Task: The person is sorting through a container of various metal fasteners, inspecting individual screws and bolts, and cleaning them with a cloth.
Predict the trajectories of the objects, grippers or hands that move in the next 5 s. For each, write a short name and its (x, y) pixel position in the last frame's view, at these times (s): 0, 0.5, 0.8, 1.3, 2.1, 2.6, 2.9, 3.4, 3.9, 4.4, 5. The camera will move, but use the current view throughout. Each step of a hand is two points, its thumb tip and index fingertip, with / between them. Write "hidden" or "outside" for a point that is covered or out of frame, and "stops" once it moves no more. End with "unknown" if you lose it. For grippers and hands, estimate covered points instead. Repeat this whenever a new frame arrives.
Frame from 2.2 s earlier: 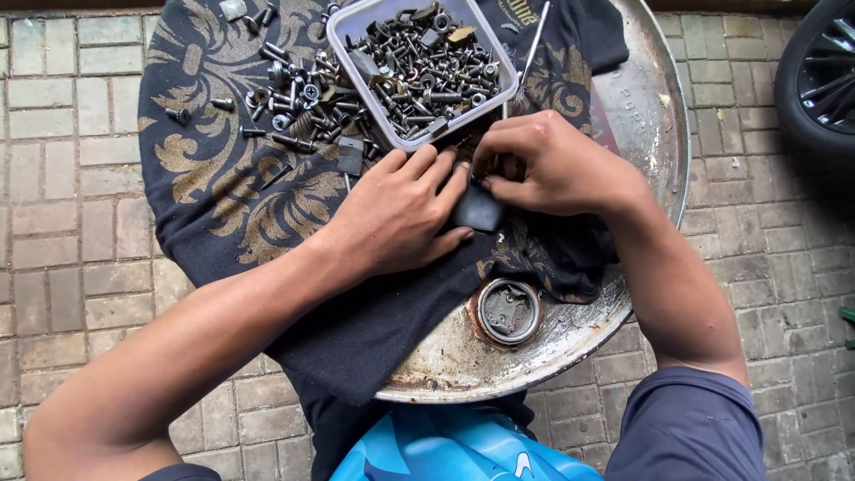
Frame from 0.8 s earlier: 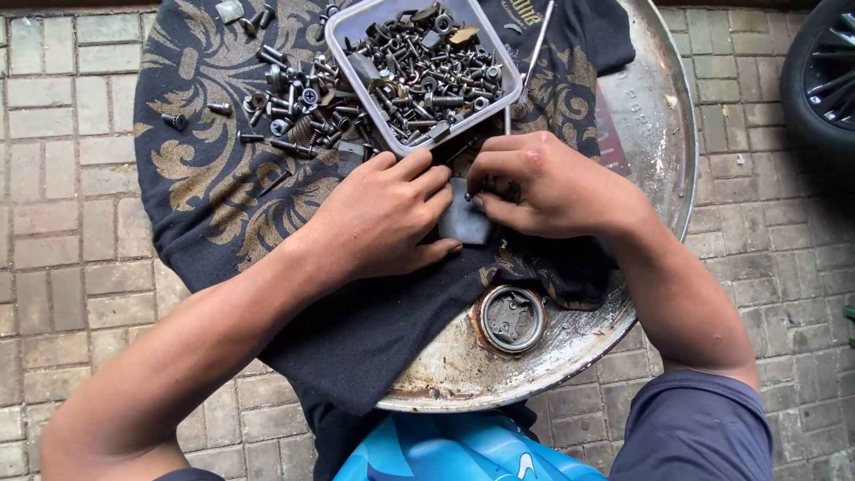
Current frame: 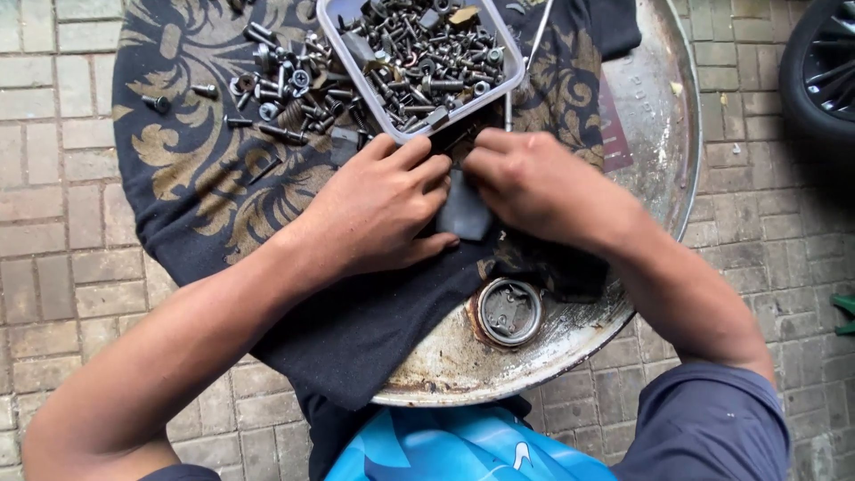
small gray cleaning pad: (462, 210) (461, 213) (453, 216) (459, 215) (447, 211) (445, 210) (455, 216) (461, 218) (463, 213) stops
right hand: (483, 195)/(479, 187) (480, 202)/(475, 202) (475, 210)/(470, 207) (475, 200)/(474, 194) (468, 218)/(472, 207) (474, 209)/(472, 206) (473, 200)/(469, 202) (468, 197)/(467, 199) (472, 199)/(473, 200) (472, 194)/(472, 197) (472, 152)/(473, 151)

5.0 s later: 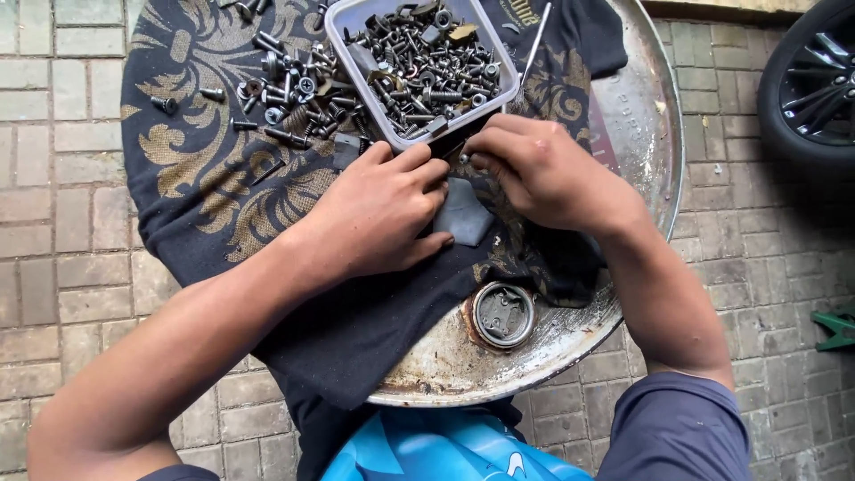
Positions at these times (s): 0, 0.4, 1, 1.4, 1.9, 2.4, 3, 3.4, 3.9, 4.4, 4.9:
small dark metal screw: (465, 159) (464, 163) (463, 166) (461, 170) (461, 181) hidden hidden hidden hidden hidden hidden
right hand: (470, 157)/(470, 157) (468, 156)/(473, 163) (467, 160)/(474, 167) (469, 166)/(468, 166) (471, 181)/(469, 177) (470, 207)/(472, 200) (471, 193)/(487, 189) (460, 210)/(470, 206) (462, 207)/(464, 199) (460, 210)/(471, 204) (467, 211)/(471, 204)

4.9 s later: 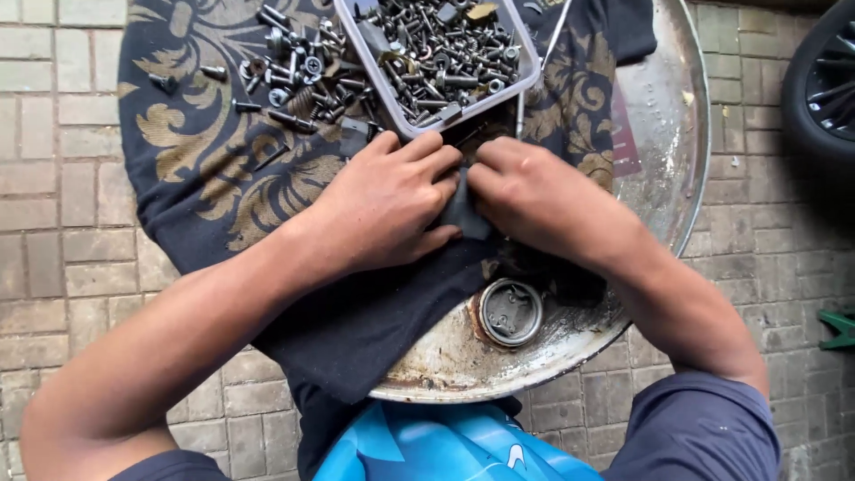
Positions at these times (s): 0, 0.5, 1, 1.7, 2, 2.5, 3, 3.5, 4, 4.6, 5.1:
right hand: (477, 204)/(481, 198) (474, 209)/(475, 210) (478, 209)/(477, 197) (473, 200)/(476, 200) (469, 199)/(474, 201) (481, 189)/(479, 194) (483, 197)/(486, 198) (487, 200)/(478, 177) (478, 211)/(463, 188) (473, 211)/(461, 195) (485, 204)/(470, 191)

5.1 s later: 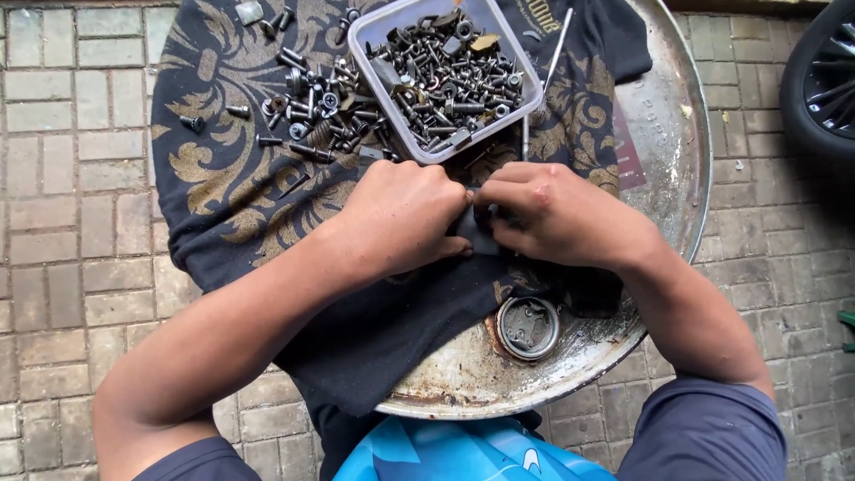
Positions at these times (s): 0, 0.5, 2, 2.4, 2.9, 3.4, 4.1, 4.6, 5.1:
small dark metal screw: (482, 222) (478, 236) (483, 212) (484, 208) (491, 201) hidden hidden hidden hidden
right hand: (499, 223)/(484, 211) (490, 233)/(486, 226) (497, 224)/(492, 198) (498, 213)/(496, 202) (495, 209)/(500, 202) (486, 233)/(490, 226) (490, 224)/(495, 220) stops

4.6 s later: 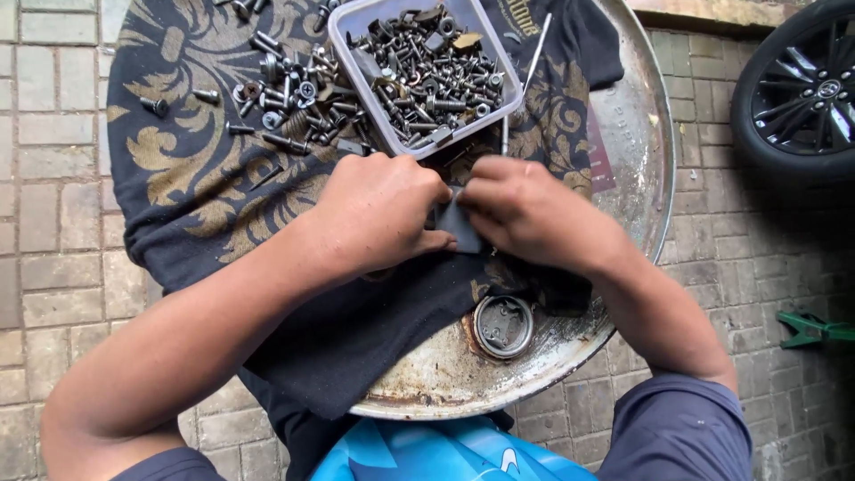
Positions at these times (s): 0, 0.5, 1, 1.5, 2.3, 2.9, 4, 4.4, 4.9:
right hand: (470, 222)/(473, 218) (472, 218)/(474, 214) (475, 218)/(477, 212) (474, 230)/(475, 222) (467, 220)/(474, 213) (468, 206)/(476, 203) (459, 218)/(465, 211) (470, 196)/(477, 191) (479, 201)/(474, 197)

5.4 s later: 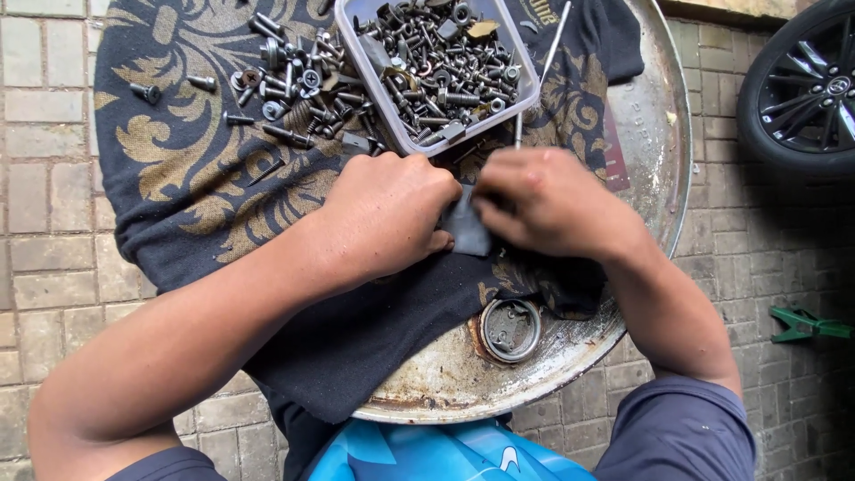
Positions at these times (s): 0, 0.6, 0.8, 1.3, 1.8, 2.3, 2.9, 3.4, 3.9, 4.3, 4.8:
right hand: (479, 214)/(483, 209) (484, 209)/(488, 204) (488, 202)/(485, 198) (474, 223)/(477, 216) (473, 212)/(483, 210) (473, 210)/(479, 212) (475, 209)/(481, 208) (474, 204)/(482, 198) (474, 207)/(483, 202) (481, 193)/(487, 191) (502, 193)/(492, 192)

